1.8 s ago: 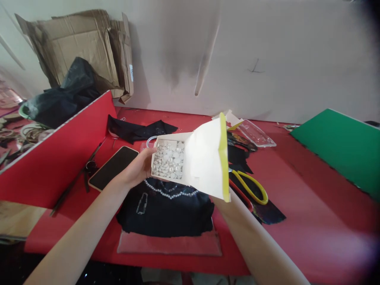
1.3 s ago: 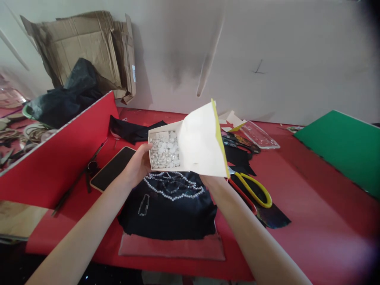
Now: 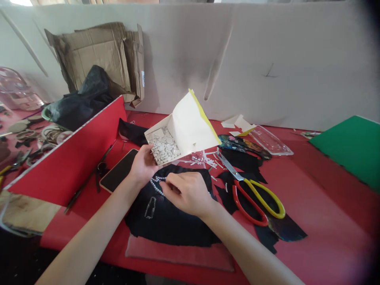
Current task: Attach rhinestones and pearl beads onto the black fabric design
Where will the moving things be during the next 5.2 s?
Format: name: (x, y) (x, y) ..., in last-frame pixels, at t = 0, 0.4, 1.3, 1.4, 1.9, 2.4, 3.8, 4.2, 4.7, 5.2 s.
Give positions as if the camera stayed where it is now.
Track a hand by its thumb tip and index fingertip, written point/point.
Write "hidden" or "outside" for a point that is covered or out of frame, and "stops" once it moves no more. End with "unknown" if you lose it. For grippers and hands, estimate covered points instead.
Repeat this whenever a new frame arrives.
yellow and white cardboard box of rhinestones: (175, 138) (184, 144) (186, 146) (186, 146) (184, 144) (176, 134) (175, 133) stops
left hand: (154, 145)/(159, 142) (163, 148)/(169, 145) (164, 151)/(170, 142) (164, 151)/(170, 142) (163, 149)/(168, 144) (158, 146)/(158, 142) (157, 145)/(159, 137) stops
right hand: (162, 182)/(169, 191) (171, 170)/(175, 148) (171, 170)/(179, 148) (172, 171)/(177, 150) (166, 178)/(164, 172) (175, 142)/(167, 144) (169, 143)/(167, 147) stops

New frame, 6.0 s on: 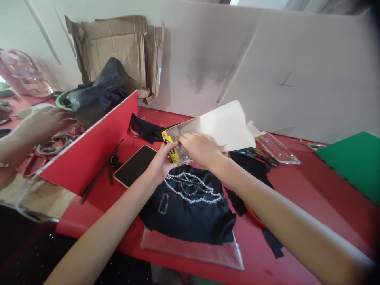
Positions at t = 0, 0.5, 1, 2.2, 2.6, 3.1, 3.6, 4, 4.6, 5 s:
yellow and white cardboard box of rhinestones: (194, 133) (183, 136) hidden (164, 138) stops
small clear rhinestone: hidden (186, 142) (198, 164) (194, 164) (192, 164) (188, 169) (182, 178) (182, 178) hidden hidden
left hand: (179, 142)/(179, 140) (168, 137)/(169, 137) unknown
right hand: (185, 143)/(182, 145) (187, 141)/(186, 143) (199, 164)/(203, 165) (197, 165)/(195, 157) (196, 165)/(192, 157) (191, 170)/(191, 166) (186, 178)/(186, 170) (186, 178)/(185, 173) (189, 176)/(182, 170) (189, 177)/(179, 169)

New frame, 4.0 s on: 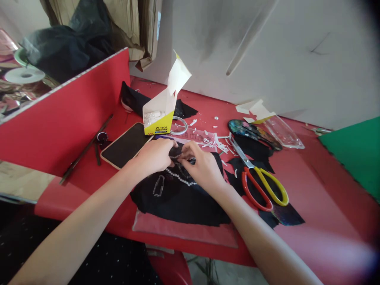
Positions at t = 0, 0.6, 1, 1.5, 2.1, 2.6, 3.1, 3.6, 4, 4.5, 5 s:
yellow and white cardboard box of rhinestones: (160, 112) (160, 112) (160, 112) (160, 112) (160, 112) (160, 112) (161, 111) (181, 111) (210, 117) (217, 113) (214, 113)
left hand: (172, 164)/(177, 151) (172, 165)/(176, 149) (173, 164)/(179, 149) (172, 164)/(177, 151) (173, 165)/(179, 155) (153, 112)/(151, 107) (156, 117)/(152, 121) (171, 132)/(173, 132) (193, 142)/(199, 129) (177, 113)/(180, 106) (175, 115)/(181, 104)
right hand: (183, 160)/(183, 154) (187, 158)/(179, 150) (187, 158)/(176, 149) (189, 158)/(176, 148) (190, 159)/(173, 153) (226, 135)/(214, 131) (222, 136)/(210, 137) (189, 154)/(183, 133) (213, 134)/(221, 109) (214, 147)/(257, 122) (210, 148)/(229, 116)

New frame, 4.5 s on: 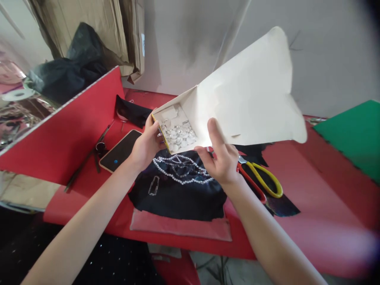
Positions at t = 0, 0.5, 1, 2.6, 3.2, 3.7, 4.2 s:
yellow and white cardboard box of rhinestones: (193, 117) (192, 117) (190, 122) (156, 141) (159, 147) (160, 143) (193, 131)
left hand: (161, 121)/(165, 113) (159, 122)/(166, 112) (153, 119)/(160, 105) (146, 122)/(141, 106) (147, 125)/(143, 121) (147, 125)/(141, 122) (168, 129)/(170, 141)
right hand: (197, 147)/(218, 123) (194, 148)/(203, 119) (184, 155)/(196, 128) (154, 199)/(164, 144) (158, 189)/(156, 152) (162, 183)/(164, 148) (216, 140)/(201, 128)

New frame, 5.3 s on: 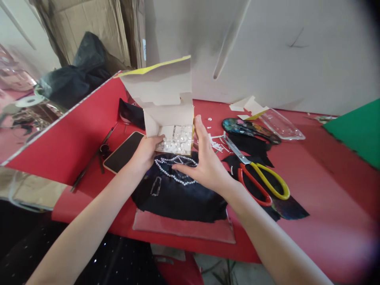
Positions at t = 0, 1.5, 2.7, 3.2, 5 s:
yellow and white cardboard box of rhinestones: (169, 123) (179, 131) (181, 124) (178, 129) (183, 147)
left hand: (167, 136)/(166, 134) (163, 134)/(162, 129) (162, 120)/(171, 127) (154, 112)/(168, 117) (152, 116)/(164, 119)
right hand: (174, 163)/(196, 118) (183, 152)/(197, 119) (177, 153)/(196, 123) (167, 163)/(177, 142) unknown

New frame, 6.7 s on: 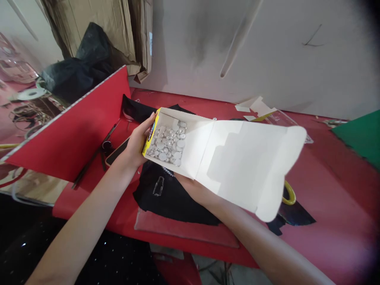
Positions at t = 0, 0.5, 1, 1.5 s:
yellow and white cardboard box of rhinestones: (187, 146) (188, 134) (203, 129) (202, 135)
left hand: (155, 114)/(176, 120) (163, 122)/(180, 131) (201, 168)/(189, 126) (199, 179)/(203, 146)
right hand: (173, 171)/(169, 158) (192, 148)/(191, 146) (229, 121)/(211, 122) (228, 121)/(209, 127)

